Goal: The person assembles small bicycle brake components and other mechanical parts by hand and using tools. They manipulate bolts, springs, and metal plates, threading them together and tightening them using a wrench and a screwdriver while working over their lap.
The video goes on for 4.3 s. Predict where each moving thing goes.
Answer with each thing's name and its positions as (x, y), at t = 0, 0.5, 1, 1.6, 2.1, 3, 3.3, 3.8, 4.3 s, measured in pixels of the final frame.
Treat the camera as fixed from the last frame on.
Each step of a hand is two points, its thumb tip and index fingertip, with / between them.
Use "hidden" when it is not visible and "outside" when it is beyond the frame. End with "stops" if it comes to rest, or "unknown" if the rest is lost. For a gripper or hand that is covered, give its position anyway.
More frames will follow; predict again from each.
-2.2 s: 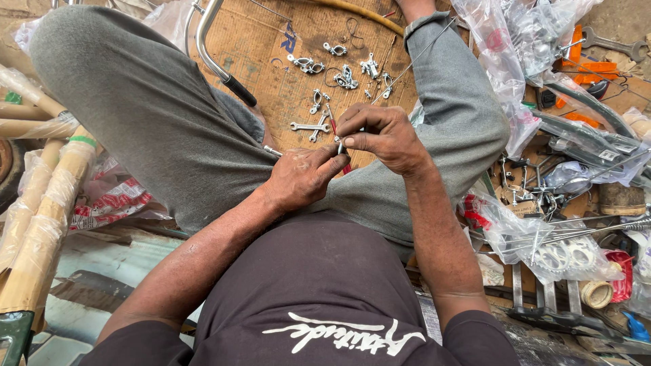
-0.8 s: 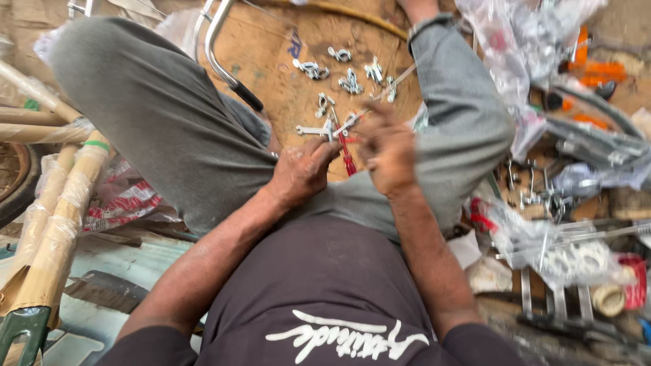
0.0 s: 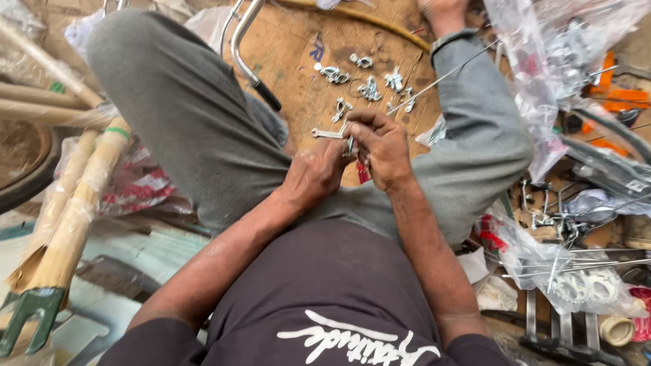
long thin steel brake rod with linkage: (425, 88) (407, 75) (404, 71) (397, 69) (399, 76) (408, 82) (410, 84) (419, 77) (409, 79)
left hand: (351, 156)/(345, 146) (341, 149)/(331, 147) (337, 143)/(325, 146) (338, 146)/(324, 149) (340, 148)/(329, 150) (347, 150)/(334, 151) (346, 155)/(336, 155) (351, 156)/(335, 155) (348, 142)/(334, 141)
right hand: (351, 121)/(349, 109) (370, 105)/(357, 97) (370, 110)/(362, 79) (361, 126)/(355, 94) (374, 116)/(367, 92) (371, 122)/(366, 104) (357, 137)/(354, 114) (358, 137)/(355, 115) (398, 149)/(392, 146)

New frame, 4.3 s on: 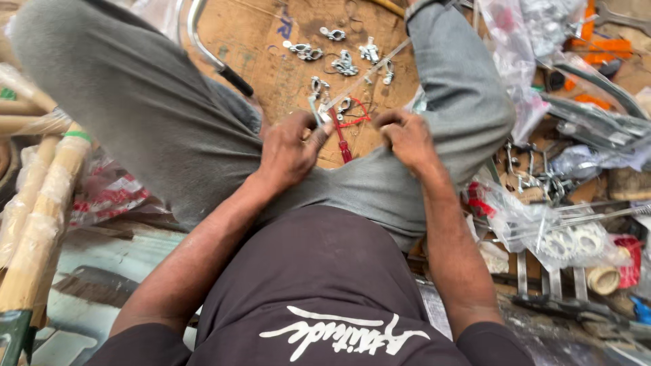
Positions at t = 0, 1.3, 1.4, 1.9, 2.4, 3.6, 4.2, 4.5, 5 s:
long thin steel brake rod with linkage: (387, 59) (400, 59) (399, 58) (395, 62) (394, 66) (396, 68) (399, 53) (396, 41) (387, 28)
left hand: (329, 130)/(315, 130) (355, 159)/(350, 157) (353, 159)/(350, 158) (354, 155)/(349, 156) (356, 161)/(352, 158) (354, 165)/(349, 164) (340, 131)/(332, 143) (332, 108)/(328, 120) (304, 81)/(295, 78)
right hand: (382, 133)/(376, 130) (359, 136)/(349, 123) (356, 134)/(345, 122) (379, 121)/(376, 111) (355, 144)/(350, 136) (334, 142)/(361, 140) (345, 121)/(340, 97) (316, 84)/(315, 76) (354, 47)/(352, 42)

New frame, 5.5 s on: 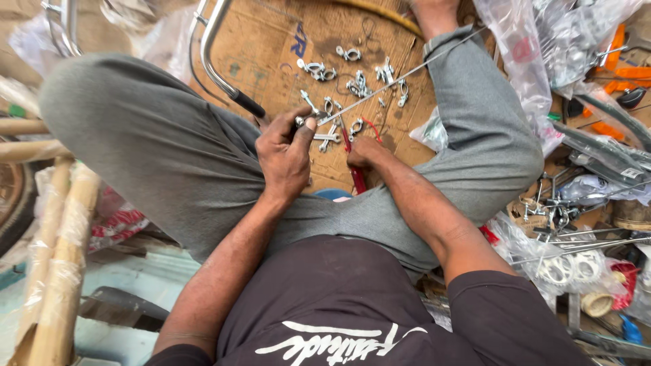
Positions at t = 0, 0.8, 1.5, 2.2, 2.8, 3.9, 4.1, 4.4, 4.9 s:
long thin steel brake rod with linkage: (395, 82) (387, 118) (395, 115) (393, 119) (400, 117) (396, 118) (393, 118) (395, 115) (399, 108)
red screwdriver: (353, 165) (382, 221) (363, 237) (360, 233) (361, 214) (356, 227) (353, 217) (359, 212) (358, 212)
left hand: (311, 122)/(306, 109) (312, 162)/(308, 158) (313, 153)/(310, 152) (306, 162)/(311, 156) (309, 159)/(314, 155) (302, 157)/(308, 155) (302, 158)/(306, 158) (307, 152)/(308, 150) (304, 151)/(310, 146)
right hand: (351, 164)/(359, 160) (391, 281)/(402, 242) (378, 287)/(392, 261) (398, 272)/(405, 258) (398, 275)/(397, 246) (365, 290)/(382, 257) (374, 277)/(373, 241) (369, 275)/(383, 244) (363, 283)/(382, 248)

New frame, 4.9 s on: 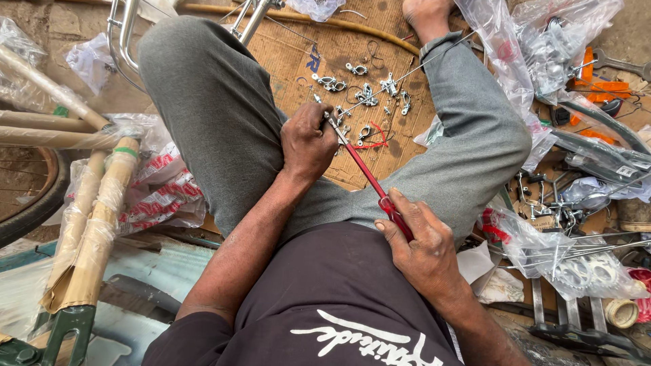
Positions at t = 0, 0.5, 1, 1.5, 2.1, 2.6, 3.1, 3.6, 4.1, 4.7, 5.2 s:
long thin steel brake rod with linkage: (403, 77) (403, 81) (408, 89) (361, 64) (281, 22) outside outside outside (307, 5) (311, 13) (320, 12)
red screwdriver: (370, 177) (372, 179) (364, 178) (407, 125) (363, 106) stops
small silver brake clamp with bolts: (389, 85) (389, 85) (389, 85) (389, 85) (389, 85) (389, 85) (389, 85) (394, 74) (402, 4) hidden hidden
left hand: (325, 117)/(330, 113) (329, 114)/(331, 116) (327, 113)/(328, 110) (339, 121)/(344, 110) (92, 84)/(96, 76) (360, 1)/outside (379, 14)/outside (385, 21)/(389, 2) (390, 17)/outside (389, 27)/(384, 18) (397, 24)/(393, 18)
right hand: (377, 225)/(392, 191) (379, 222)/(393, 189) (389, 205)/(382, 188) (393, 121)/(401, 103) (507, 12)/(494, 37) (370, 60)/(367, 48) (386, 106)/(385, 105) (373, 88)/(383, 84) (404, 25)/(406, 19) (403, 21)/(395, 17) (412, 21)/(406, 24)

